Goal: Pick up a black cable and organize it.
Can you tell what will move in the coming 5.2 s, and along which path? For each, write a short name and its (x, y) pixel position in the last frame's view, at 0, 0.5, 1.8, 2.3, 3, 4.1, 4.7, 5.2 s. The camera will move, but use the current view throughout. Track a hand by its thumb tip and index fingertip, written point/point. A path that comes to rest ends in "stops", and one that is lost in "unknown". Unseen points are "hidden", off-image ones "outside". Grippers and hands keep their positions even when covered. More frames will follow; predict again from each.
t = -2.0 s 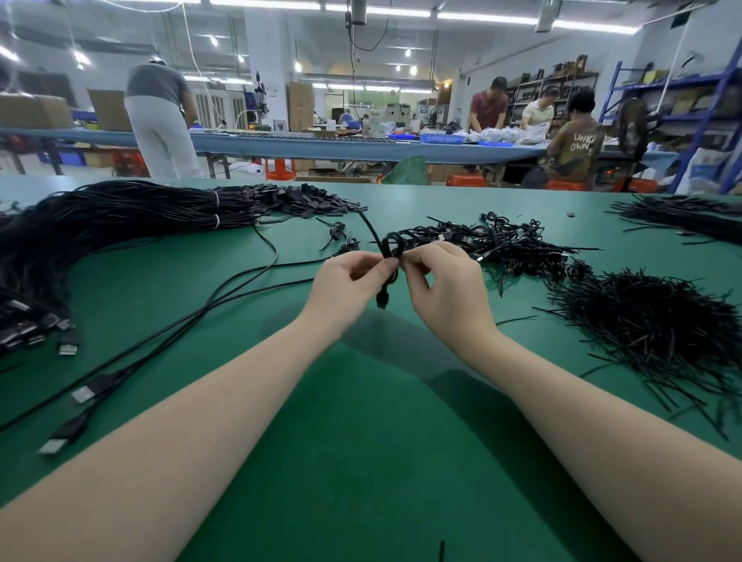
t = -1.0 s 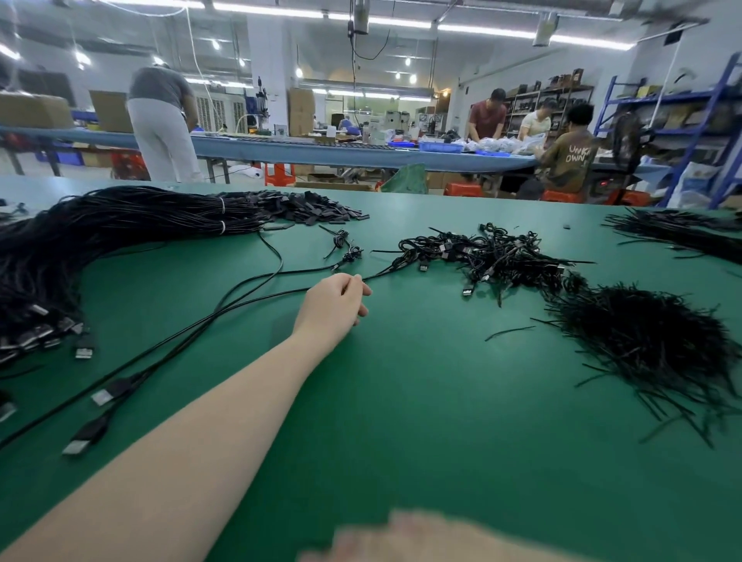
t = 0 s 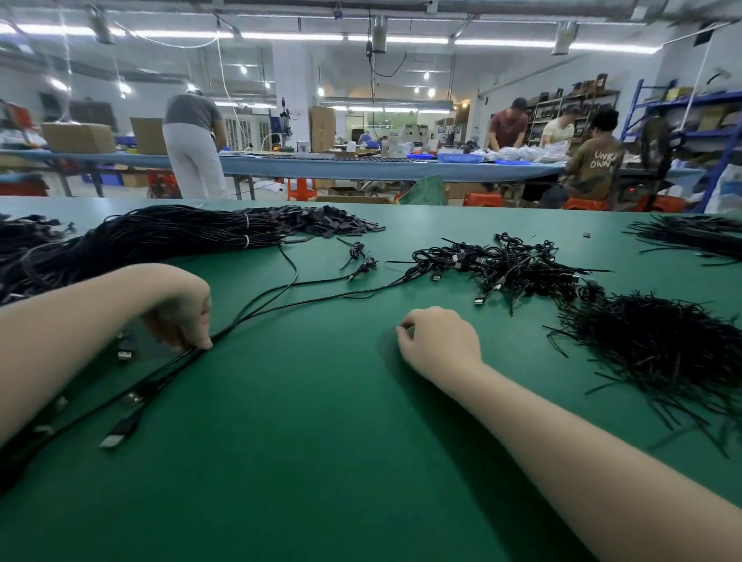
black USB cable: (199, 346) (272, 135) (357, 290) (350, 289) (349, 249) (389, 270) (396, 271) (414, 279)
black twist tie: (405, 326) (371, 300) (371, 300) (371, 300) (371, 300) (371, 300) (371, 300) hidden
left hand: (199, 347)/(188, 341) (261, 112)/(250, 116) (359, 163)/(345, 191) (333, 122)/(371, 129) (371, 167)/(369, 194) (403, 221)/(408, 251) (402, 220)/(417, 244) (413, 247)/(433, 267)
right hand: (401, 320)/(403, 325) (401, 316)/(402, 285) (391, 303)/(386, 322) (364, 321)/(349, 333) (393, 288)/(397, 318) (403, 267)/(392, 276) (406, 257)/(392, 278) (414, 287)/(419, 303)

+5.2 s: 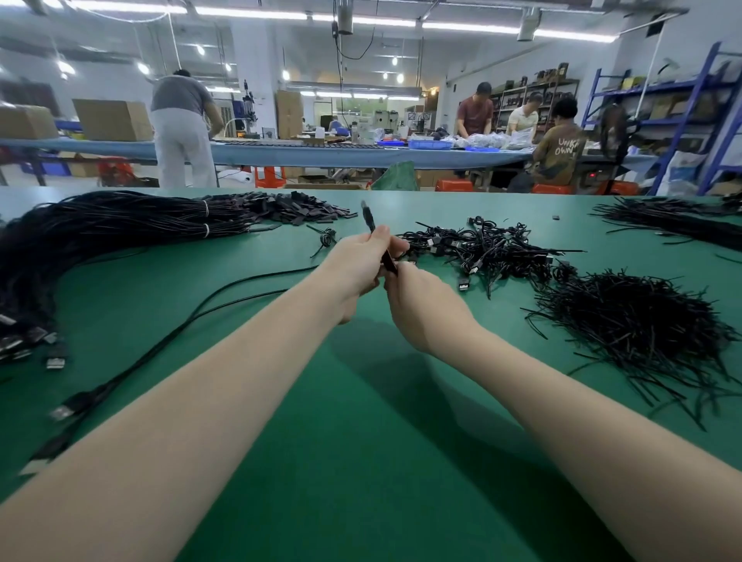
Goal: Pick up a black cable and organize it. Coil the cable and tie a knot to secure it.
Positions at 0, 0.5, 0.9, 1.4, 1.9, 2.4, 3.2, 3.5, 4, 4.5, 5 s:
black USB cable: (387, 261) (429, 304) (422, 308) (305, 251) (337, 264) (378, 296) (429, 322) (384, 274) (382, 277) (391, 288) (386, 301)
black twist tie: hidden hidden hidden (350, 282) (355, 299) (383, 299) (425, 309) (389, 284) (383, 285) (391, 294) (388, 298)
left hand: (385, 226)/(407, 247) (417, 316)/(417, 291) (411, 316)/(387, 319) (301, 254)/(306, 279) (336, 268)/(323, 296) (380, 296)/(356, 306) (419, 323)/(397, 326) (384, 279)/(383, 286) (379, 278)/(379, 285) (383, 275)/(386, 299) (375, 280)/(349, 312)
right hand: (388, 270)/(393, 286) (435, 311)/(443, 326) (424, 302)/(439, 303) (343, 283)/(354, 271) (357, 288)/(366, 287) (392, 297)/(392, 295) (432, 303)/(441, 290) (394, 289)/(409, 280) (383, 292)/(383, 295) (398, 295)/(394, 305) (394, 300)/(393, 309)

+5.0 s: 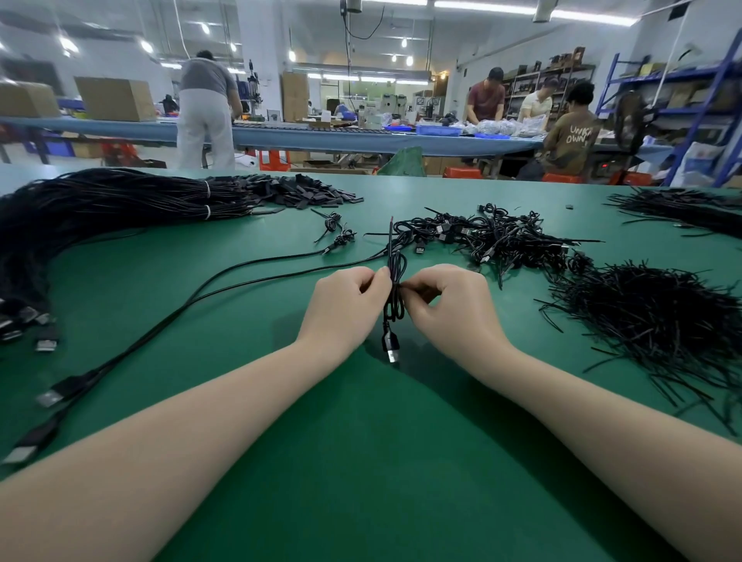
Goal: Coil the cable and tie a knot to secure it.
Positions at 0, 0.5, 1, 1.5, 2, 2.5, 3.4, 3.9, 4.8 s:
black USB cable: (394, 290) (402, 288) (424, 280) (408, 283) (398, 269) (396, 273) (408, 279) (380, 287) (390, 286)
black twist tie: (397, 286) (404, 287) (418, 288) (410, 275) (406, 272) (401, 262) (411, 264) (394, 270) (391, 269)
left hand: (383, 267)/(356, 300) (389, 268)/(391, 305) (406, 286)/(420, 285) (380, 287)/(406, 267) (403, 271)/(410, 260) (392, 259)/(405, 249) (392, 292)/(413, 257) (388, 269)/(387, 250) (391, 259)/(392, 289)
right hand: (403, 289)/(402, 298) (403, 287)/(404, 297) (419, 288)/(422, 300) (423, 275)/(418, 276) (407, 271)/(401, 267) (419, 261)/(413, 260) (424, 261)/(419, 264) (412, 258)/(406, 264) (405, 262)/(403, 269)

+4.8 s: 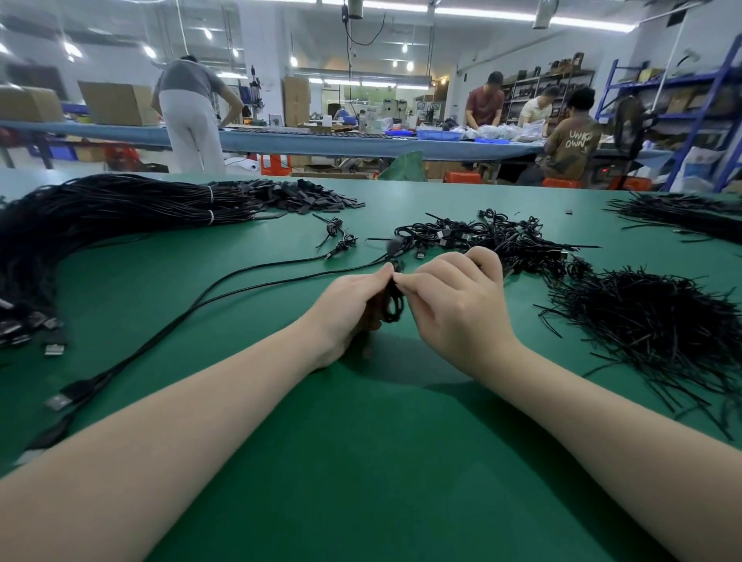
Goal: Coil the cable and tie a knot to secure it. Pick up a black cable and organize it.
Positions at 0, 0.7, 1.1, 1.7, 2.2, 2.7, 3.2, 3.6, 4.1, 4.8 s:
black USB cable: (241, 291) (241, 291) (199, 251) (388, 263) (369, 250) (333, 274) (357, 236) (361, 258) (302, 233) (354, 242)
left hand: (393, 266)/(394, 295) (203, 317)/(165, 310) (169, 257)/(161, 270) (385, 258)/(376, 263) (315, 254)/(316, 249) (308, 144)/(330, 173) (350, 212)/(369, 244) (361, 217)/(348, 270) (327, 141)/(325, 185) (370, 185)/(371, 197)
right hand: (407, 269)/(405, 276) (452, 274)/(453, 256) (406, 300)/(403, 298) (388, 261)/(408, 260) (429, 249)/(432, 278) (355, 286)/(349, 301) (365, 240)/(363, 271) (384, 243)/(392, 273) (373, 270)/(377, 303) (375, 230)/(356, 246)

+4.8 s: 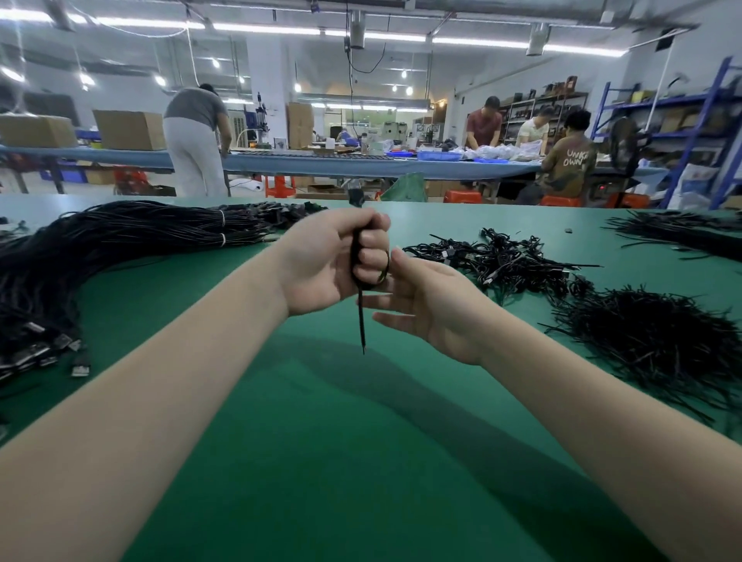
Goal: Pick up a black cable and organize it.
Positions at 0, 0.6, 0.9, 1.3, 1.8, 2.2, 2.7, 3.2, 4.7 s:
black USB cable: (363, 263) (378, 276) (381, 284) (400, 303) (428, 327) (389, 299) (395, 303) (392, 289) (432, 295)
black twist tie: hidden hidden hidden hidden hidden hidden (537, 325) (522, 281) (431, 320)
left hand: (378, 210)/(380, 222) (378, 228)/(395, 245) (385, 248)/(404, 266) (368, 292)/(360, 260) (394, 344)/(390, 340) (380, 305)/(369, 325) (388, 308)/(370, 330) (386, 297)/(370, 324) (424, 309)/(408, 328)
right hand: (383, 252)/(365, 267) (382, 254)/(371, 286) (370, 291)/(393, 314) (407, 310)/(419, 327) (429, 329)/(451, 339) (528, 290)/(545, 285) (529, 319)/(550, 327) (529, 274)/(526, 272) (426, 301)/(425, 283)

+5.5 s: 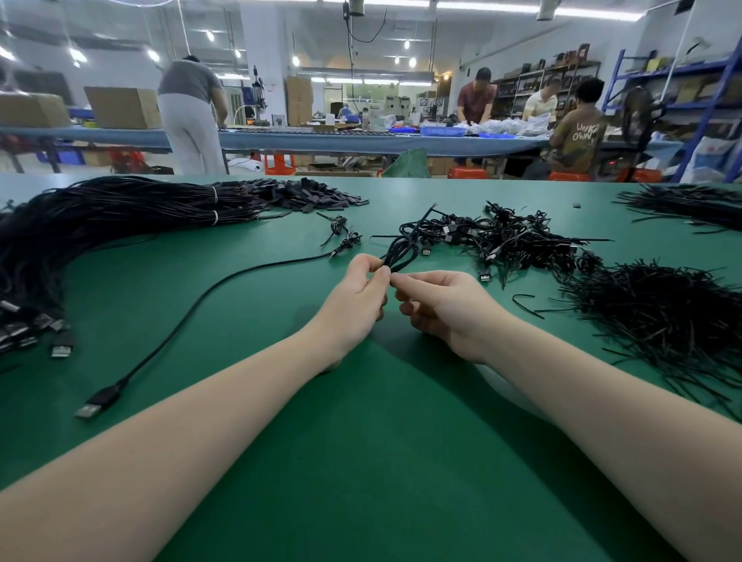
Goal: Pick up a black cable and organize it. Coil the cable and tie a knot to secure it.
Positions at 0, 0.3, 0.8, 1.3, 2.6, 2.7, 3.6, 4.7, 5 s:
black USB cable: (393, 262) (394, 261) (402, 267) (399, 289) (397, 282) (393, 290) (397, 265) hidden hidden
black USB cable: (209, 290) (209, 290) (209, 290) (209, 290) (209, 290) (209, 290) (209, 290) (217, 269) (287, 279)
black twist tie: (390, 275) (395, 274) (401, 275) (412, 272) (403, 271) (399, 271) (405, 271) hidden hidden
left hand: (383, 266)/(389, 271) (391, 266)/(393, 280) (388, 263)/(417, 270) (387, 288)/(412, 269) (404, 276)/(404, 280) (400, 268)/(401, 290) (402, 273)/(398, 273) (198, 303)/(197, 304) (287, 301)/(274, 307)
right hand: (388, 279)/(391, 285) (400, 276)/(397, 286) (414, 277)/(417, 291) (426, 276)/(423, 282) (417, 274)/(407, 272) (413, 272)/(405, 274) (416, 267)/(408, 270) (416, 277)/(426, 254) (390, 301)/(386, 270)

